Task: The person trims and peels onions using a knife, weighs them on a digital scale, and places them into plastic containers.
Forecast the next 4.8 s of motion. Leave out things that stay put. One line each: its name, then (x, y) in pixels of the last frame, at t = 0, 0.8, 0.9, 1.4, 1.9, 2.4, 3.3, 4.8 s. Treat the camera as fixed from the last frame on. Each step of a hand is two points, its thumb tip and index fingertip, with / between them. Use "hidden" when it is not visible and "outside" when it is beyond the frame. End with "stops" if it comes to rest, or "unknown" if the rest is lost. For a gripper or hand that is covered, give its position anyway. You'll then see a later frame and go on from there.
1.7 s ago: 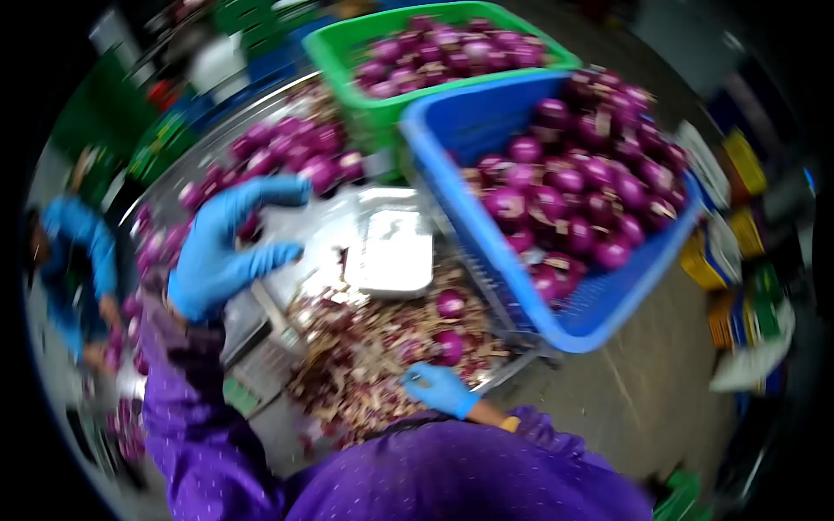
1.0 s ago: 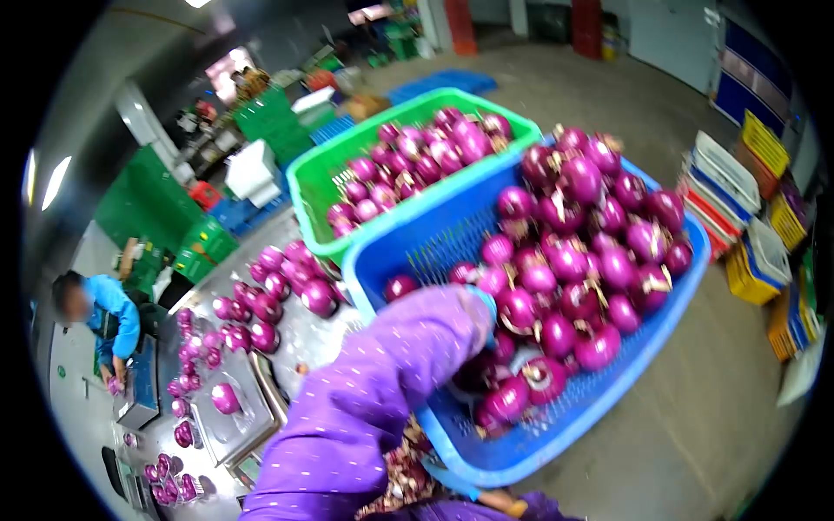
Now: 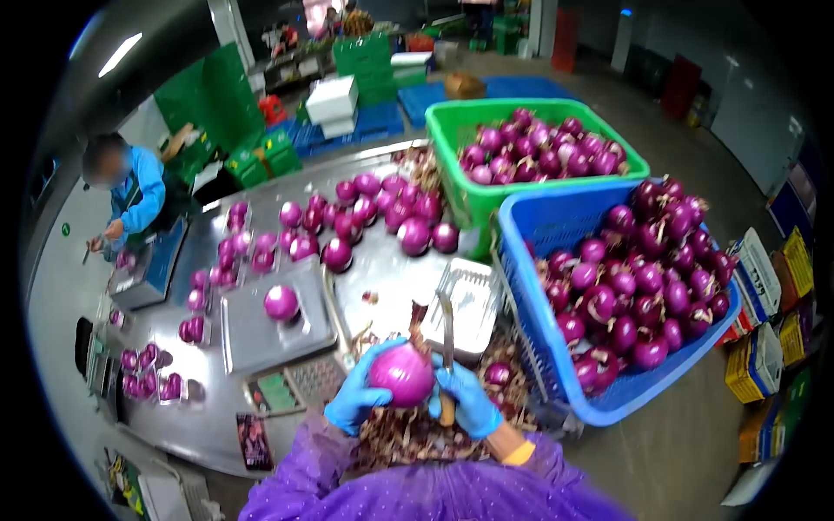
large red onion: (400, 375) (378, 401) (377, 400) (371, 397) (364, 396) (368, 389) (366, 394) (216, 400)
knife: (447, 349) (420, 386) (445, 377) (401, 389) (428, 401) (417, 381) (405, 399) hidden
left hand: (393, 398)/(399, 344) (395, 418)/(377, 372) (395, 420)/(370, 371) (399, 422)/(361, 371) (388, 426)/(354, 371) (329, 386)/(373, 380) (379, 419)/(347, 375) (232, 417)/(228, 389)
right hand: (438, 374)/(423, 363) (399, 391)/(401, 364) (427, 378)/(428, 366) (419, 411)/(422, 404) (428, 410)/(432, 403) (403, 419)/(406, 384) (415, 413)/(420, 408) (279, 321)/(259, 289)

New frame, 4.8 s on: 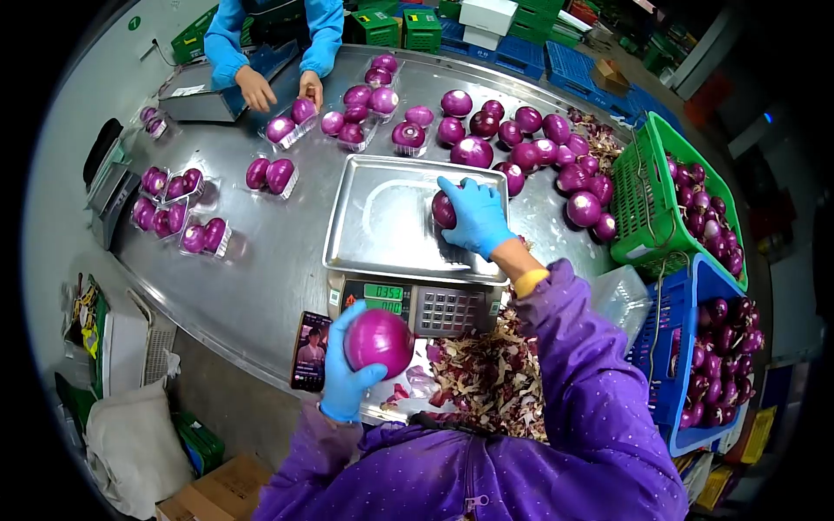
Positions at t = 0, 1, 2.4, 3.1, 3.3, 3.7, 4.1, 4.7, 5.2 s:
large red onion: (378, 343) (469, 225) (455, 198) (438, 193) (317, 187) (233, 257) (241, 219) (263, 157) (263, 157)
red onion: (447, 208) (546, 383) (471, 246) (457, 241) (347, 239) (253, 271) (269, 220) (280, 177) (289, 147)
clear plastic container: (451, 234) (451, 234) (452, 233) (445, 225) (339, 218) (245, 268) (256, 226) (276, 157) (276, 157)
left hand: (386, 369)/(358, 305) (334, 181)/(300, 124) (456, 200)/(446, 177) (442, 209)/(415, 184) (328, 217)/(305, 182) (242, 279)/(218, 265) (266, 224)/(227, 224) (317, 119)/(301, 109) (486, 174)/(487, 148)
right hand: (451, 232)/(443, 180) (537, 396)/(560, 356) (467, 275)/(458, 211) (449, 267)/(468, 199) (346, 272)/(357, 190) (250, 289)/(253, 247) (372, 242)/(371, 212) (600, 347)/(602, 338) (609, 302)/(606, 291)

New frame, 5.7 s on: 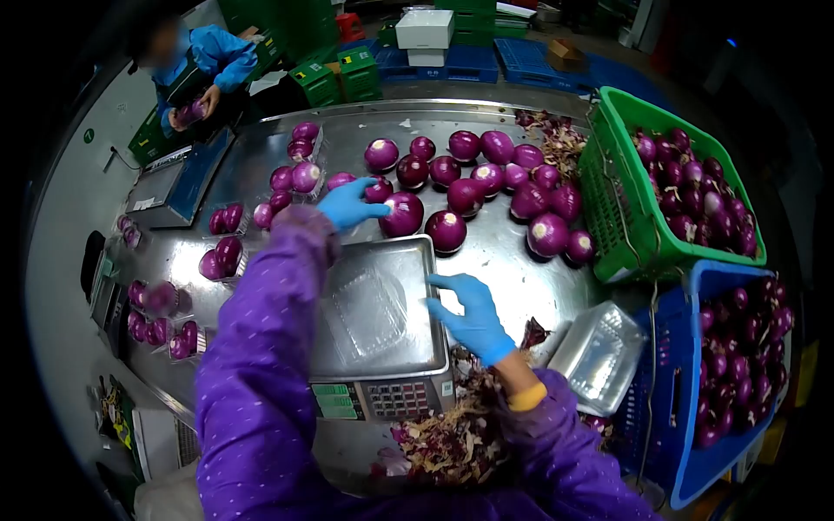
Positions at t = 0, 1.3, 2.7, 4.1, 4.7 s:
clear plastic container: (369, 310) (369, 310) (231, 324) (220, 302) (220, 302)
large red onion: (401, 214) (363, 325) (216, 324) (217, 297) (217, 297)
clear plastic container: hidden hidden hidden (375, 303) (356, 329)
left hand: (389, 211)/(374, 183) (356, 359)/(381, 290) (235, 342)/(200, 305) (357, 317)/(319, 266) (261, 349)/(245, 318)
right hand: (425, 305)/(430, 282) (475, 418)/(471, 409) (316, 359)/(305, 325) (385, 376)/(379, 363) (530, 243)/(544, 206)

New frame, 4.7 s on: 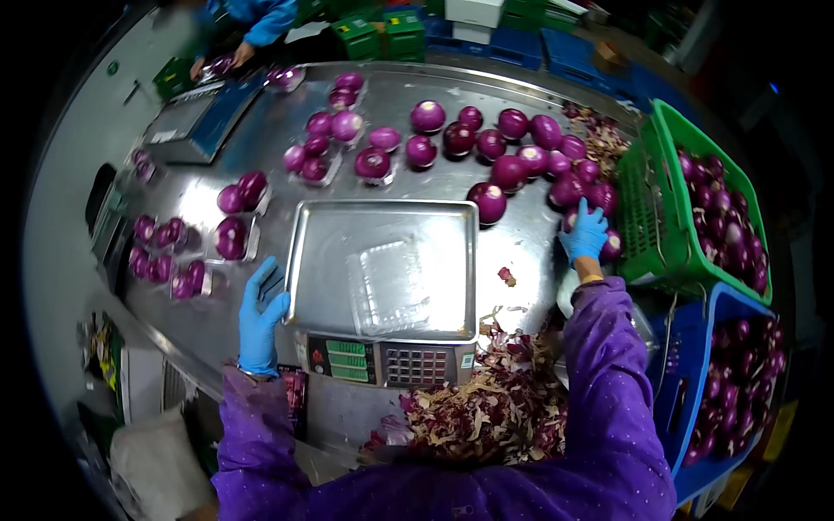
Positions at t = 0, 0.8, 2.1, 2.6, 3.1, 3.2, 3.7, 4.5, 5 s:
clear plastic container: (387, 287) (387, 287) (366, 275) (220, 307) (226, 294) stops
large red onion: (577, 224) (373, 286) (364, 266) (214, 304) (220, 289) stops
clear plastic container: hidden hidden hidden hidden (614, 351) (609, 356) (396, 293) (385, 282) (385, 282)
large red onion: (508, 172) (508, 172) (508, 172) (508, 172) (508, 172) (508, 172) (508, 172) (525, 168) (378, 283)
left hand: (286, 296)/(270, 261) (230, 361)/(216, 327) (380, 299)/(361, 233) (227, 308)/(198, 289) (231, 282)/(199, 273) (226, 277)/(194, 267) (274, 273)/(265, 232) (270, 303)/(262, 270) (247, 338)/(239, 297)
right hand: (564, 231)/(584, 198) (372, 312)/(371, 247) (516, 350)/(520, 330) (584, 410)/(598, 389) (595, 398)/(607, 404) (600, 394)/(610, 399) (389, 337)/(388, 319) (510, 161)/(543, 161) (383, 318)/(371, 247)

